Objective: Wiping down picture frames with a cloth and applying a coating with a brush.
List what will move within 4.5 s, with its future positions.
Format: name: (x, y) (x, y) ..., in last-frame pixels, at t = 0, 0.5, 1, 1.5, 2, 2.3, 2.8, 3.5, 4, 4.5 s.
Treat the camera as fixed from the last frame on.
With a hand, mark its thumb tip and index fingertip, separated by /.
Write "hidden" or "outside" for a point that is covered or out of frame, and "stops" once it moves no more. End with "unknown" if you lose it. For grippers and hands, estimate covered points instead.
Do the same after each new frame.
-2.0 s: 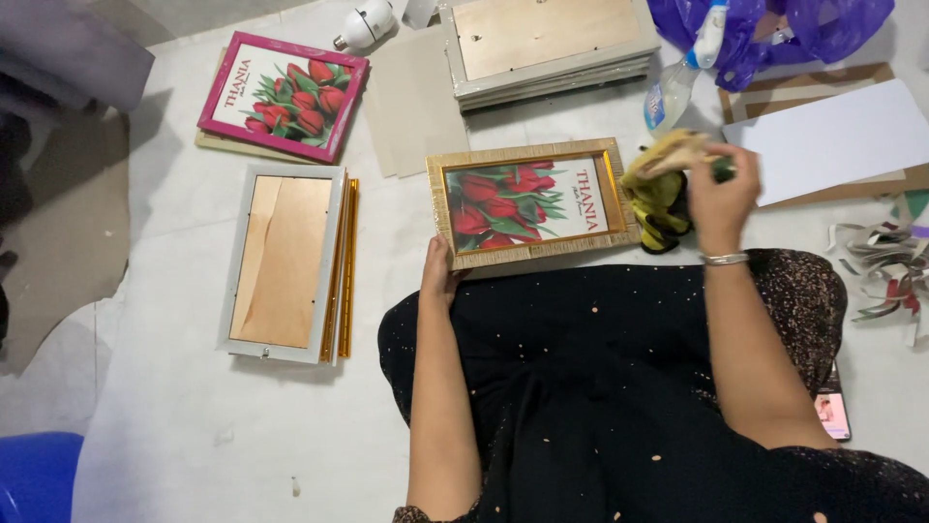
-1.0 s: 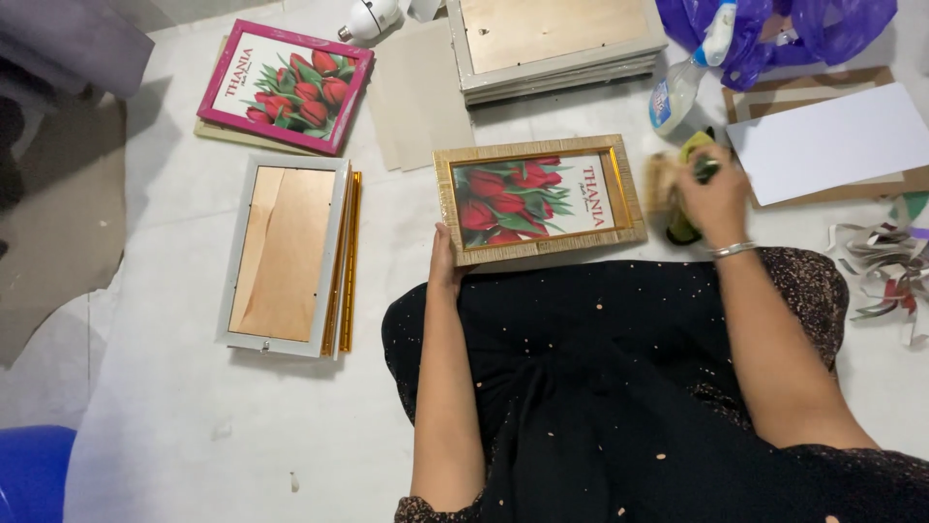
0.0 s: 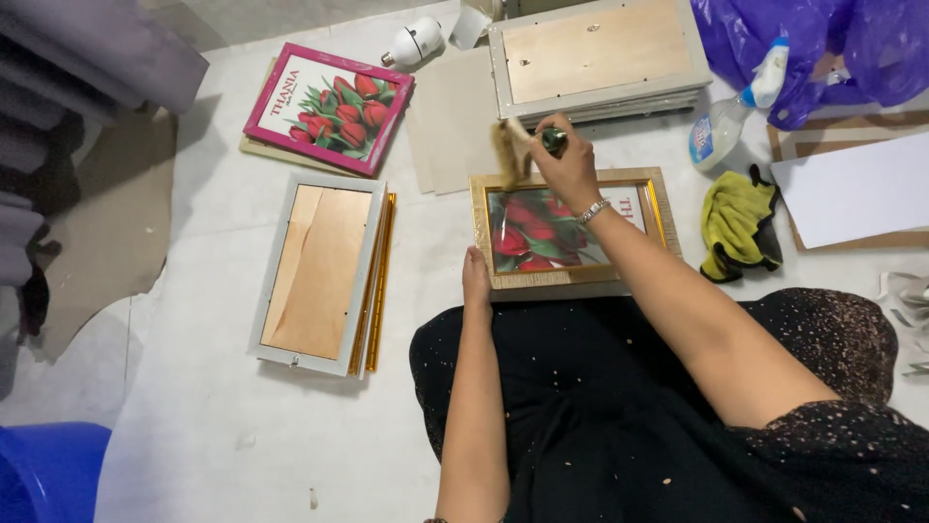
gold picture frame with tulip print: (572, 228) (573, 229) (573, 229) (559, 215) (555, 213) (554, 212) (560, 216) stops
wide paintbrush with green-tipped handle: (523, 145) (632, 170) (700, 163) (670, 150) (685, 225) (657, 204) (695, 197) (661, 224) (521, 214) (594, 171)
right hand: (530, 144)/(536, 135) (652, 147)/(661, 140) (699, 143)/(710, 144) (678, 155)/(689, 144) (685, 195)/(695, 188) (679, 186)/(684, 175) (701, 180)/(705, 174) (683, 200)/(690, 201) (547, 196)/(550, 187) (621, 152)/(625, 142)

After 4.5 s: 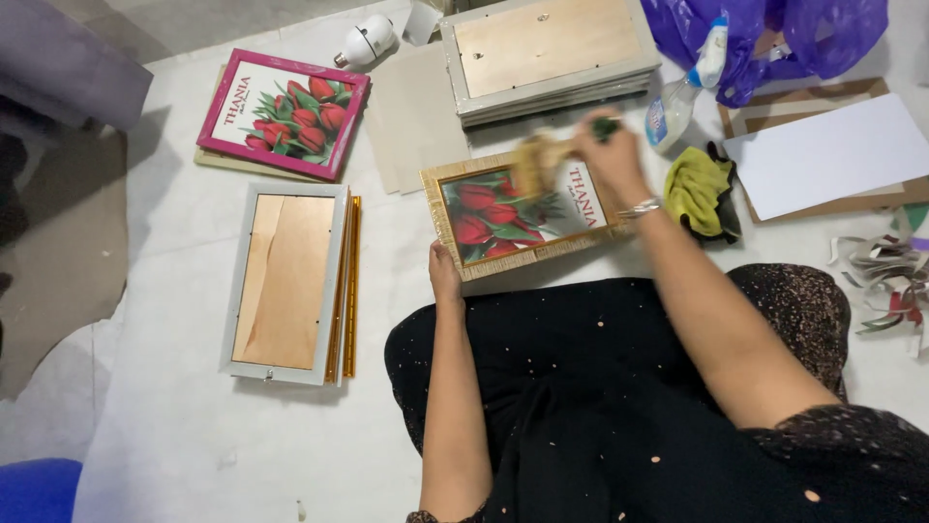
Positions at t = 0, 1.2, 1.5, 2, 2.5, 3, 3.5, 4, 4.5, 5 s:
wide paintbrush with green-tipped handle: (553, 157) (590, 128) (570, 117) (537, 135) (480, 193) (560, 163) (645, 185) (751, 130) (749, 187) (718, 201)
right hand: (577, 136)/(581, 126) (626, 111)/(629, 106) (591, 110)/(594, 99) (583, 116)/(587, 116) (509, 192)/(512, 180) (598, 174)/(602, 168) (655, 185)/(656, 186) (683, 180)/(685, 170) (673, 221)/(680, 208) (678, 119)/(719, 93)

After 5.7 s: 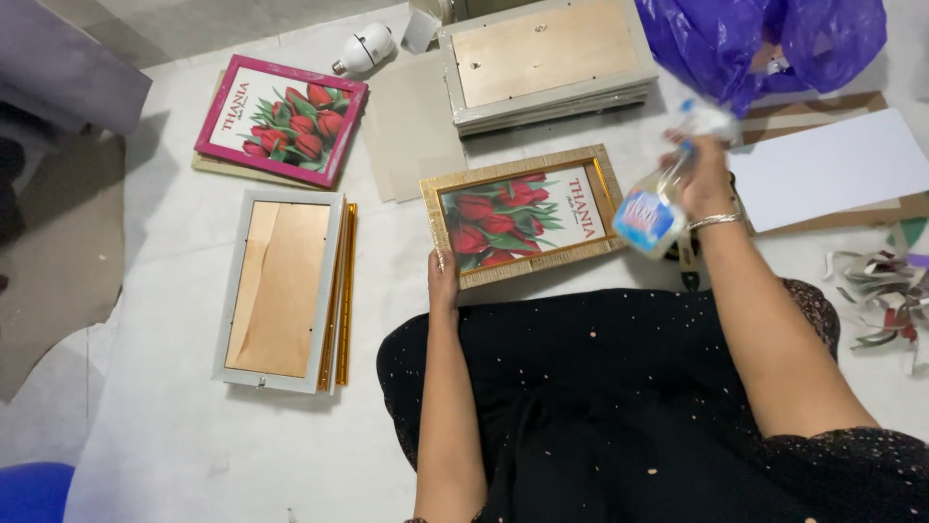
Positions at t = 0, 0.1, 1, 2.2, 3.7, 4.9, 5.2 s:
clear spray bottle: (663, 196) (648, 232) (663, 153) (674, 126) stops
yellow and black cloth: (692, 208) (692, 208) (692, 208) (812, 148) (477, 229) (452, 218) (462, 220)
left hand: (447, 245)/(446, 243) (447, 244)/(446, 242) (447, 244)/(448, 242) (447, 250)/(451, 246) (428, 238)/(446, 239) stops
right hand: (691, 132)/(677, 137) (635, 169)/(635, 176) (651, 123)/(682, 108) (779, 169)/(789, 167) (466, 259)/(466, 237) (463, 257)/(459, 231) (471, 258)/(468, 232)

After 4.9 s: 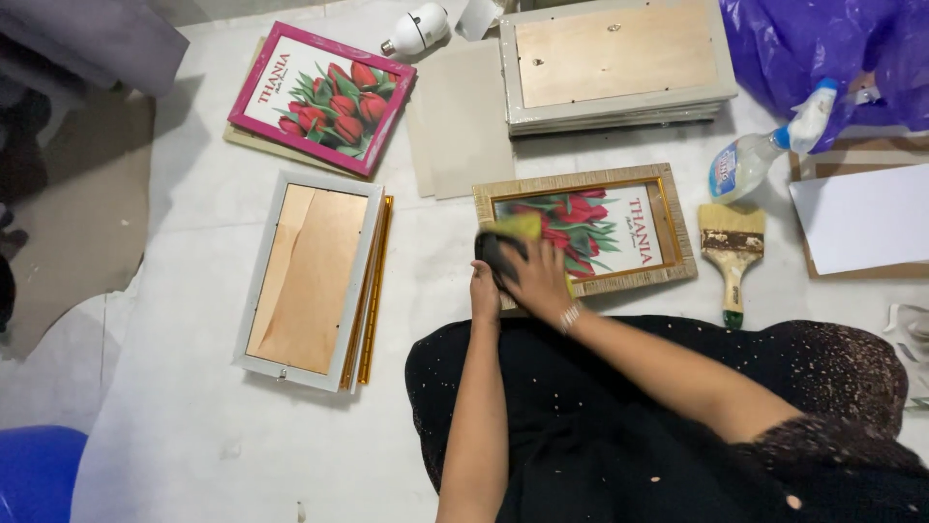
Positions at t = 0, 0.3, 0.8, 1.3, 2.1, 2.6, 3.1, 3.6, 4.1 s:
yellow and black cloth: (515, 247) (523, 252) (663, 202) (617, 235) (671, 248) (518, 269) (579, 248) (641, 203) (505, 224)
right hand: (504, 273)/(503, 245) (513, 275)/(513, 247) (641, 198)/(661, 184) (599, 245)/(607, 223) (654, 249)/(673, 232) (524, 299)/(517, 271) (555, 257)/(562, 238) (617, 207)/(632, 186) (488, 246)/(486, 215)

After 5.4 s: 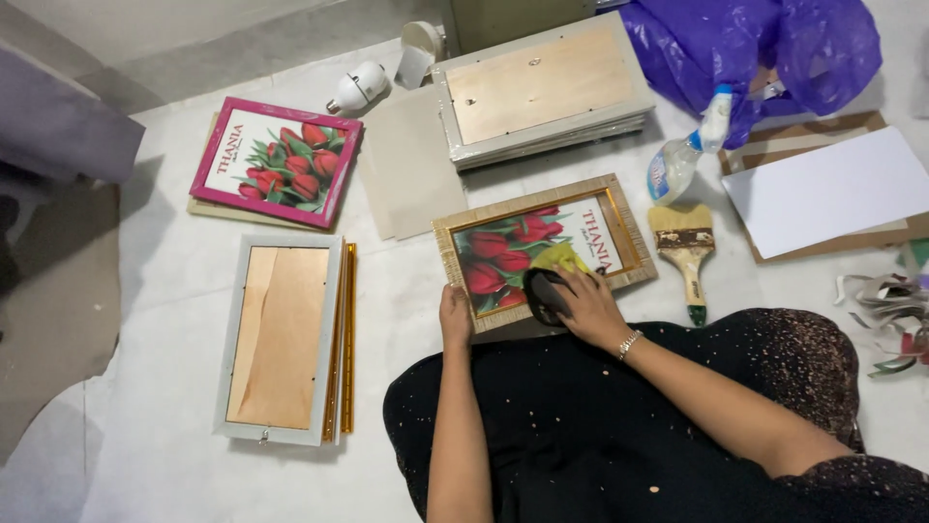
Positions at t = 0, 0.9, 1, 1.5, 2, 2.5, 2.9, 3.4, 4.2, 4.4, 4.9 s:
yellow and black cloth: (556, 283) (601, 260) (600, 232) (617, 249) (576, 210) (589, 231) (505, 280) (618, 248) (598, 236) (496, 263) (471, 246)
left hand: (457, 282)/(468, 291) (455, 284)/(466, 296) (456, 284)/(468, 297) (454, 285)/(466, 292) (453, 278)/(465, 275) (454, 276)/(473, 283) (437, 287)/(469, 277) (434, 290)/(465, 275) (443, 284)/(466, 279) stops
right hand: (552, 311)/(548, 282) (594, 280)/(593, 247) (583, 243)/(593, 216) (599, 255)/(613, 234) (540, 212)/(558, 190) (566, 243)/(563, 218) (494, 302)/(483, 276) (596, 258)/(606, 237) (558, 235)/(575, 217) (468, 284)/(464, 254) (468, 261)/(447, 237)

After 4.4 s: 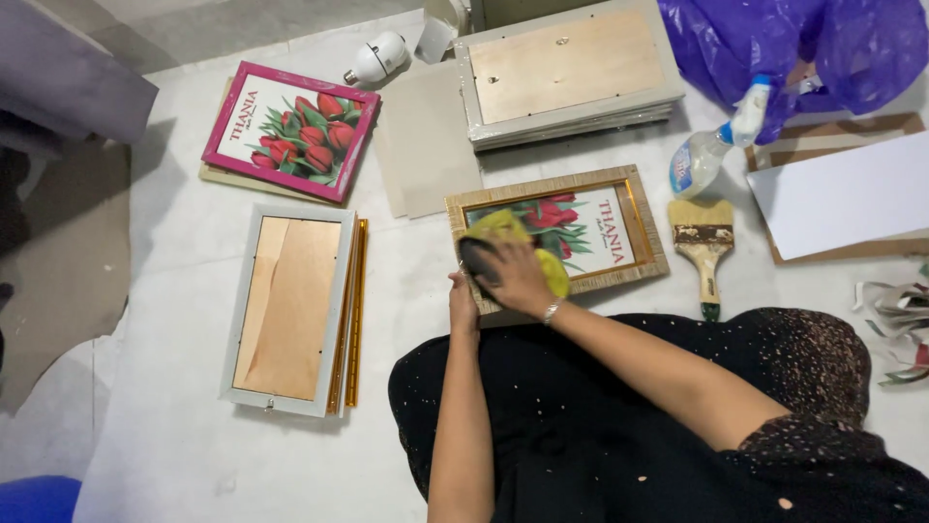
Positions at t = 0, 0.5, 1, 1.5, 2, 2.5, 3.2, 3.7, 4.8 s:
yellow and black cloth: (507, 251) (481, 232) (622, 216) (583, 229) (501, 280) (630, 248) (538, 258) (508, 263) (582, 227)
right hand: (476, 271)/(474, 240) (477, 247)/(458, 221) (587, 215)/(605, 201) (571, 247)/(571, 221) (503, 313)/(479, 284) (606, 245)/(625, 230) (552, 284)/(525, 263) (505, 290)/(485, 263) (558, 240)/(571, 215)

